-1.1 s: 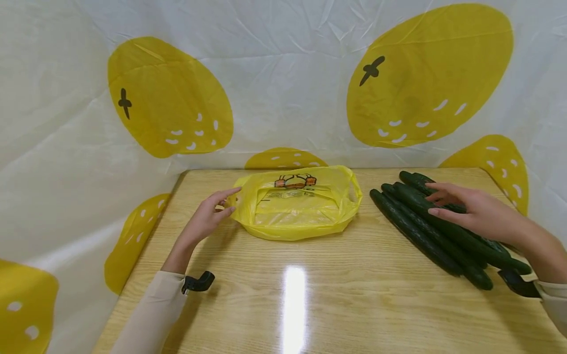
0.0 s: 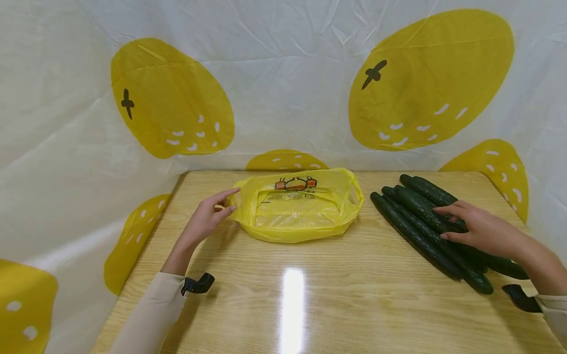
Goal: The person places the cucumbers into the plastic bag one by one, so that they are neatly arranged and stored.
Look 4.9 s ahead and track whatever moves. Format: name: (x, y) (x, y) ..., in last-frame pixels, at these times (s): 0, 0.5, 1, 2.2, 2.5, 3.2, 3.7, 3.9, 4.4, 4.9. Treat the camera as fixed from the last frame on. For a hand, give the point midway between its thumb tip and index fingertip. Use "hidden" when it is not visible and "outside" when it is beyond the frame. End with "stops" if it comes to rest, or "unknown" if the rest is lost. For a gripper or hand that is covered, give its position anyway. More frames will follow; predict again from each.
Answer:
dark green cucumber: (453, 230) (453, 230) (452, 229) (436, 213) (425, 207) (394, 197) (372, 192) (359, 191) (336, 189) (319, 187)
right hand: (444, 225) (444, 225) (442, 223) (427, 205) (417, 201) (387, 194) (367, 190) (358, 190) (336, 190) (321, 188)

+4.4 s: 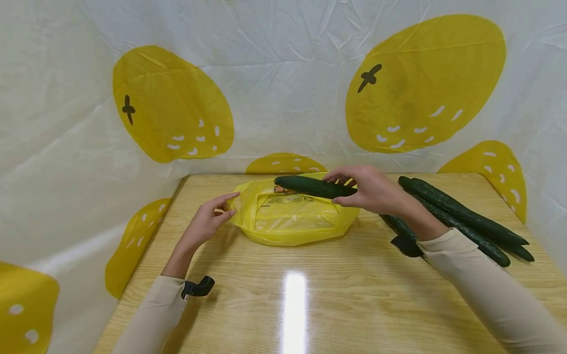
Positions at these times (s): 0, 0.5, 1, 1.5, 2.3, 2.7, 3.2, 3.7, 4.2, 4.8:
dark green cucumber: (333, 192) (316, 190) (302, 187) (295, 192) (290, 201) (293, 203) (293, 210) (293, 216) (294, 222) (296, 226)
right hand: (334, 192) (318, 190) (305, 187) (293, 191) (292, 200) (291, 204) (294, 210) (294, 217) (295, 223) (304, 227)

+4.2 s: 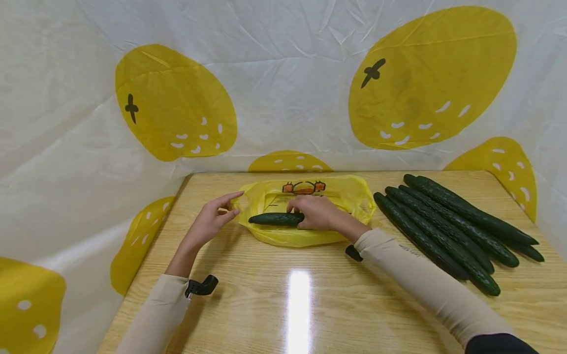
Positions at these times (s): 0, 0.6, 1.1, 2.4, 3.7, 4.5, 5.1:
right hand: (297, 221) (307, 225) (306, 225) (314, 224) (355, 214) (387, 209) (405, 212)

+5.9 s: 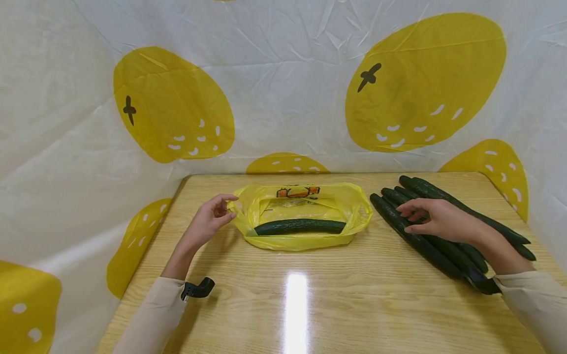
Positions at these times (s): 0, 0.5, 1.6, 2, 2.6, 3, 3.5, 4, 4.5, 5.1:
dark green cucumber: (413, 238) (413, 238) (413, 238) (410, 238) (409, 239) (407, 240) (405, 241) (405, 241) (407, 231) (400, 209)
right hand: (408, 222) (408, 225) (412, 226) (409, 227) (404, 227) (399, 231) (396, 233) (396, 232) (399, 220) (398, 199)

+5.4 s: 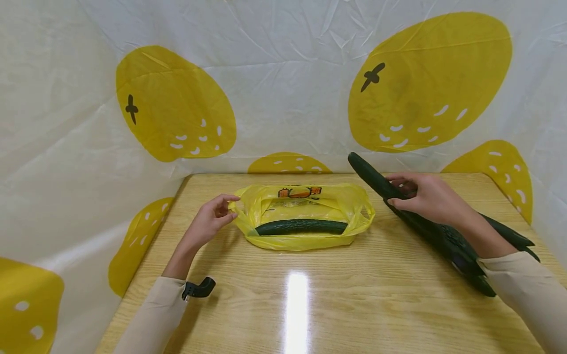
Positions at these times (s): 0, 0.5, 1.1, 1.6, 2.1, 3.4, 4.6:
dark green cucumber: (396, 200) (378, 191) (355, 188) (336, 185) (323, 186) (310, 206) (298, 212)
right hand: (394, 191) (377, 187) (356, 184) (337, 184) (324, 186) (310, 205) (297, 213)

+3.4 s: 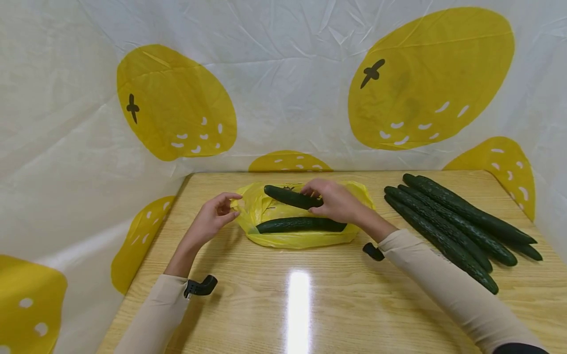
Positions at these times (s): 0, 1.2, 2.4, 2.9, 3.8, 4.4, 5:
dark green cucumber: (310, 204) (298, 210) stops
right hand: (310, 203) (297, 211) (308, 212) (313, 213) (347, 205) (375, 201) (400, 195)

